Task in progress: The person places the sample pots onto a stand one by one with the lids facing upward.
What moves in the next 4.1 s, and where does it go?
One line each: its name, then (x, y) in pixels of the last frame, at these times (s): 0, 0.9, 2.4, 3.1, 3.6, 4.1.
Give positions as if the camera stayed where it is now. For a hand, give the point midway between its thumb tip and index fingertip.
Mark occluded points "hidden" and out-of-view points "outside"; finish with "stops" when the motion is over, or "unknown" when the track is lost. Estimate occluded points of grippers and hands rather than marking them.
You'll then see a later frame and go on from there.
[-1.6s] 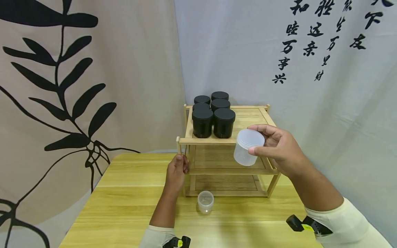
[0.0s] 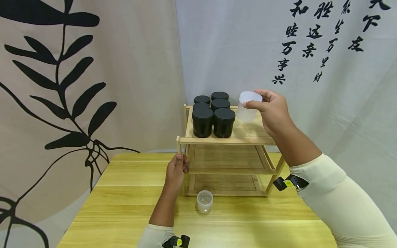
frosted plastic pot with white lid: (249, 106) (243, 105) (238, 108) stops
right hand: (244, 99) (239, 95) (239, 97) (247, 104) (247, 109) (248, 111)

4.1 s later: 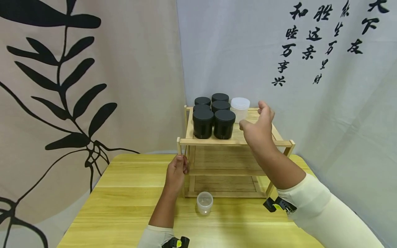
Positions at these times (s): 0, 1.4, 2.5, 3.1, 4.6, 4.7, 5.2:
right hand: (248, 112) (228, 137) (211, 169) (205, 185) (198, 200) (198, 200) (201, 201)

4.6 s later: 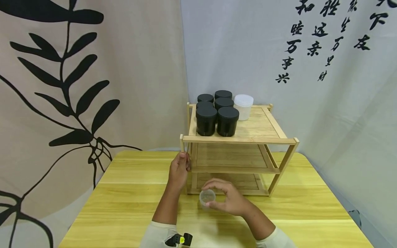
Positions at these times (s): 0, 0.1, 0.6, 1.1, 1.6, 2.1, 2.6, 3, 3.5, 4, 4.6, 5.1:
small clear plastic pot: (207, 200) (207, 200) (207, 200) (207, 200) (207, 200) (208, 200) (208, 200) (208, 200) (207, 200) (208, 202) (210, 199) (215, 193)
right hand: (200, 197) (201, 197) (204, 198) (202, 194) (202, 196) (202, 197) (201, 197) (201, 199) (200, 199) (201, 200) (205, 197) (210, 190)

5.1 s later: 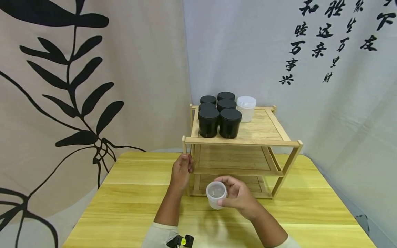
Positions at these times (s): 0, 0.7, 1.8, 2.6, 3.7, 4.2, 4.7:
small clear plastic pot: (216, 195) (227, 186) (238, 175) (242, 166) (257, 123) (254, 119) (249, 120)
right hand: (212, 192) (221, 184) (233, 170) (238, 159) (256, 116) (250, 113) (246, 113)

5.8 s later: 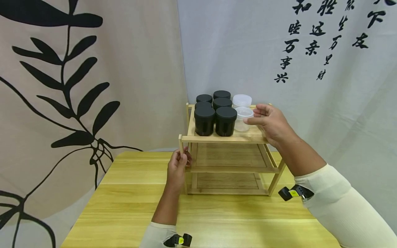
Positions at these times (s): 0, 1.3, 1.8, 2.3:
left hand: (183, 151) (185, 154) (185, 159) (185, 166)
right hand: (246, 113) (248, 126) (246, 137) (246, 150)

